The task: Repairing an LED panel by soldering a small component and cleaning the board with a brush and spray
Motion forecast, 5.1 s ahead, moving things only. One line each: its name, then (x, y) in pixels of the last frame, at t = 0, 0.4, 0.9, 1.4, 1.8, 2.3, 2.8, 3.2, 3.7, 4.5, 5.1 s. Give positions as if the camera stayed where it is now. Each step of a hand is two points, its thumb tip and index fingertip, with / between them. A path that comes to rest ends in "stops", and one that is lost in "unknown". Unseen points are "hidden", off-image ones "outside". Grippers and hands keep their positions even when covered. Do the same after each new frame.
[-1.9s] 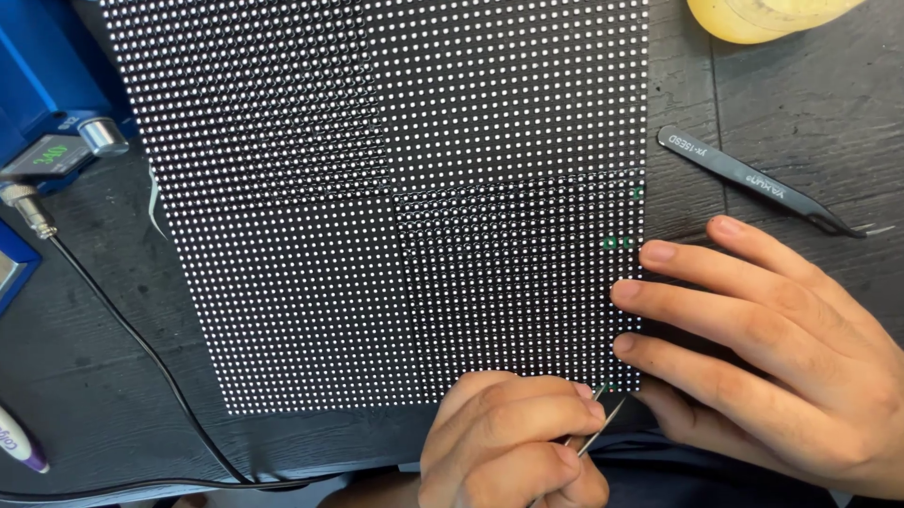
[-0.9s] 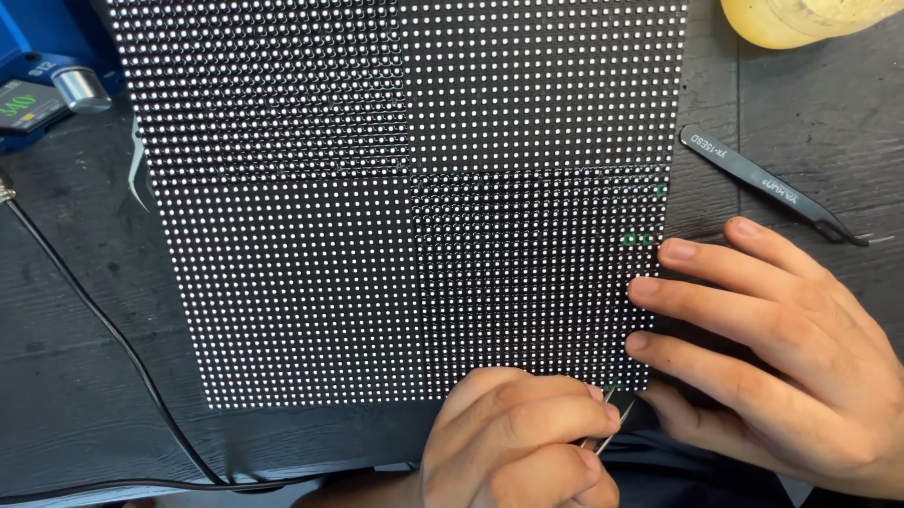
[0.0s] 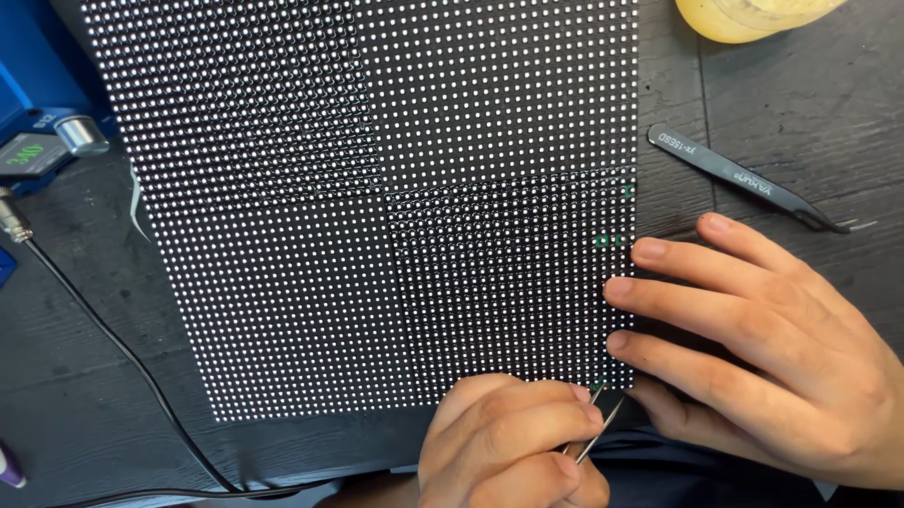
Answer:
silver perforated tweezers: (576, 454) (585, 457) (592, 455) (589, 456) (592, 455) (594, 455) (594, 456) (589, 459) stops
left hand: (580, 429)/(563, 468) (593, 434)/(569, 469) (598, 426)/(576, 463) (591, 435)/(573, 467) (602, 432)/(577, 468) (605, 432)/(581, 467) (599, 432)/(577, 471) (607, 430)/(583, 472) (595, 430)/(578, 470) (593, 435)/(577, 476) (589, 436)/(576, 480)

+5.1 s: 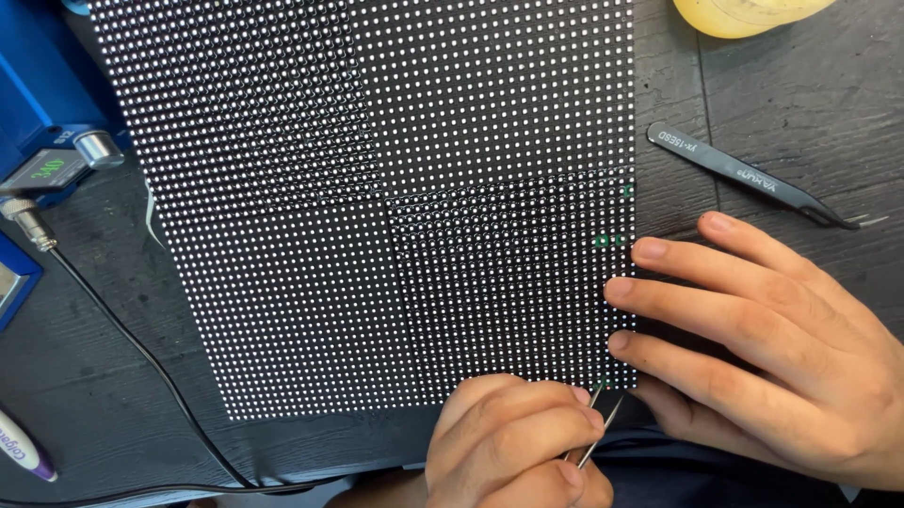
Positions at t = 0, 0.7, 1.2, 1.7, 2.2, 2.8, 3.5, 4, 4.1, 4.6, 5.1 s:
silver perforated tweezers: (578, 460) (578, 460) (579, 451) (576, 451) (576, 453) (575, 458) (575, 457) (576, 458) (577, 459) (582, 459) outside
left hand: (578, 435)/(566, 479) (577, 437)/(566, 478) (597, 431)/(572, 468) (589, 424)/(575, 457) (586, 417)/(576, 458) (574, 427)/(571, 468) (581, 430)/(574, 468) (588, 431)/(571, 469) (584, 431)/(572, 469) (591, 435)/(576, 467) outside

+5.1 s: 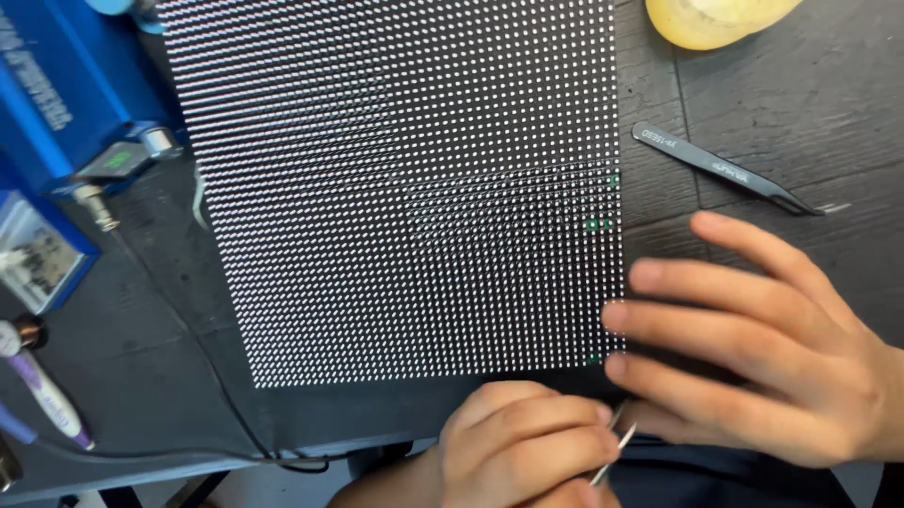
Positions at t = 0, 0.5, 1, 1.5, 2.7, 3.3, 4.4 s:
silver perforated tweezers: (596, 476) outside (291, 276) (314, 266) stops
purple and white toothbrush: (31, 378) (31, 378) (31, 378) (31, 378) outside (438, 347) (442, 319)
left hand: (601, 472)/(594, 472) outside outside outside unknown
right hand: (622, 402)/(610, 348) outside (751, 411)/(839, 452) (732, 62)/(726, 46) unknown

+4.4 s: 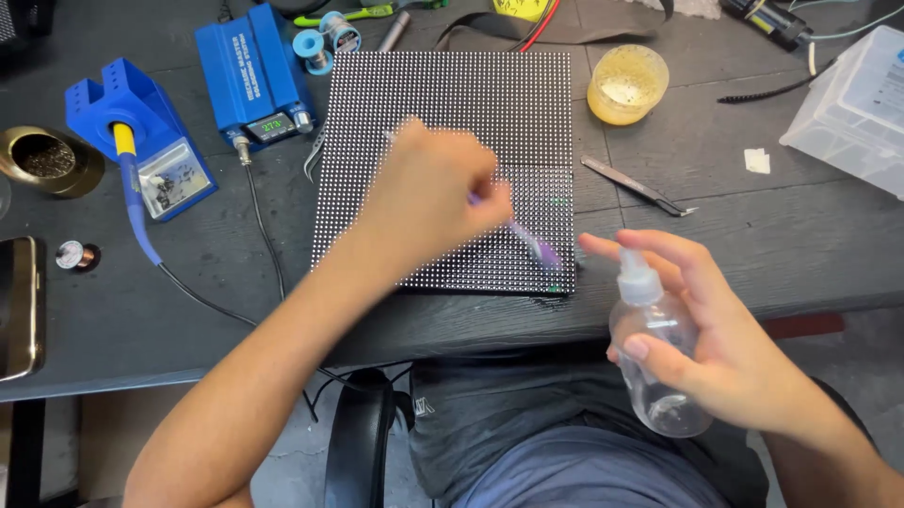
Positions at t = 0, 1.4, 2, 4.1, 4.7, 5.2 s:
purple and white toothbrush: (483, 205) (498, 225) (497, 231) (132, 309) (187, 268) (187, 268)
clear spray bottle: (657, 350) (665, 332) (667, 332) (773, 213) hidden hidden
left hand: (509, 193)/(479, 210) (508, 207)/(488, 218) (508, 207)/(488, 221) (163, 336)/(162, 303) (340, 298)/(339, 288) (527, 239)/(508, 209)
right hand: (633, 341)/(629, 239) (619, 324)/(592, 238) (623, 325)/(593, 237) unknown

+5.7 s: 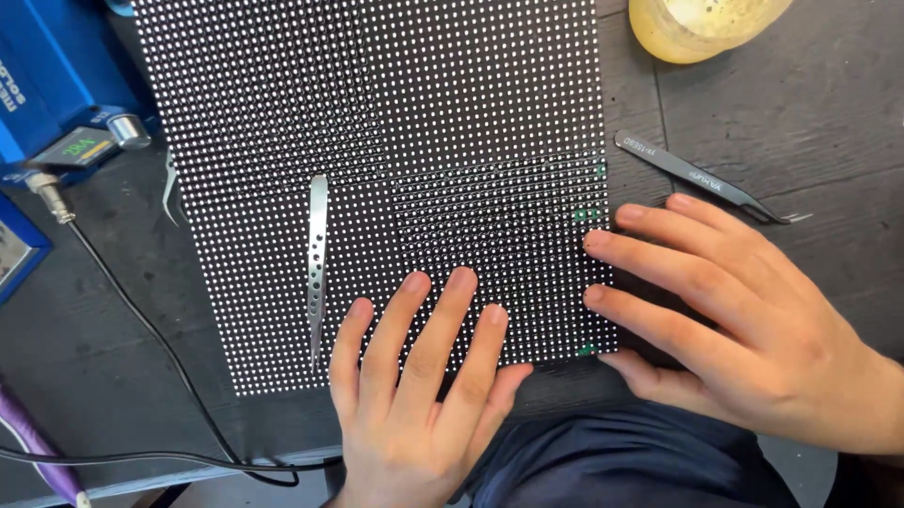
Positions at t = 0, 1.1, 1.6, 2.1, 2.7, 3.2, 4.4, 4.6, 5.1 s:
silver perforated tweezers: (316, 268) (316, 268) (316, 268) (316, 268) (435, 453) (542, 489) (584, 410) stops
left hand: (525, 368)/(497, 312) (516, 374)/(486, 316) (516, 373)/(486, 315) (316, 354)/(250, 329) (558, 503)/(522, 455) (618, 458)/(616, 444) (641, 400)/(625, 399) (636, 389)/(609, 381) (630, 382)/(610, 376)
right hand: (605, 346)/(593, 294) (632, 397)/(647, 388) (663, 405)/(645, 359) (602, 419)/(602, 355) (652, 421)/(651, 347) (637, 388)/(623, 314) (650, 355)/(629, 286) (651, 351)/(632, 284) (657, 347)/(635, 278)

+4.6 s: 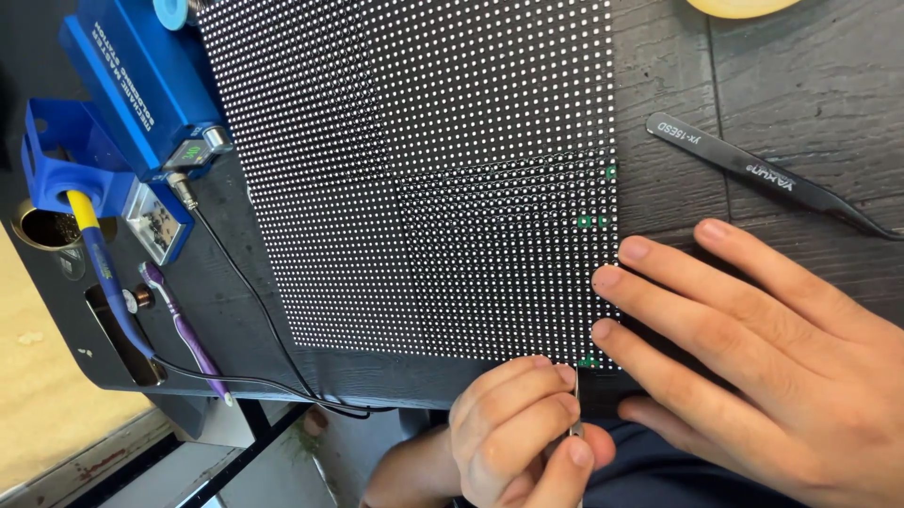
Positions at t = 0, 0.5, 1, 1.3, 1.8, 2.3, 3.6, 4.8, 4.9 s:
left hand: (594, 437)/(566, 421) (595, 426)/(573, 415) (598, 427)/(576, 412) (598, 426)/(576, 408) (596, 424)/(581, 404) (597, 425)/(580, 404) (601, 422)/(585, 402) stops
right hand: (607, 403)/(595, 325) (613, 401)/(601, 318) (620, 401)/(602, 318) (618, 400)/(606, 319) (622, 400)/(610, 319) (629, 401)/(610, 319) (656, 398)/(616, 315) (650, 397)/(613, 315) (649, 396)/(614, 315)

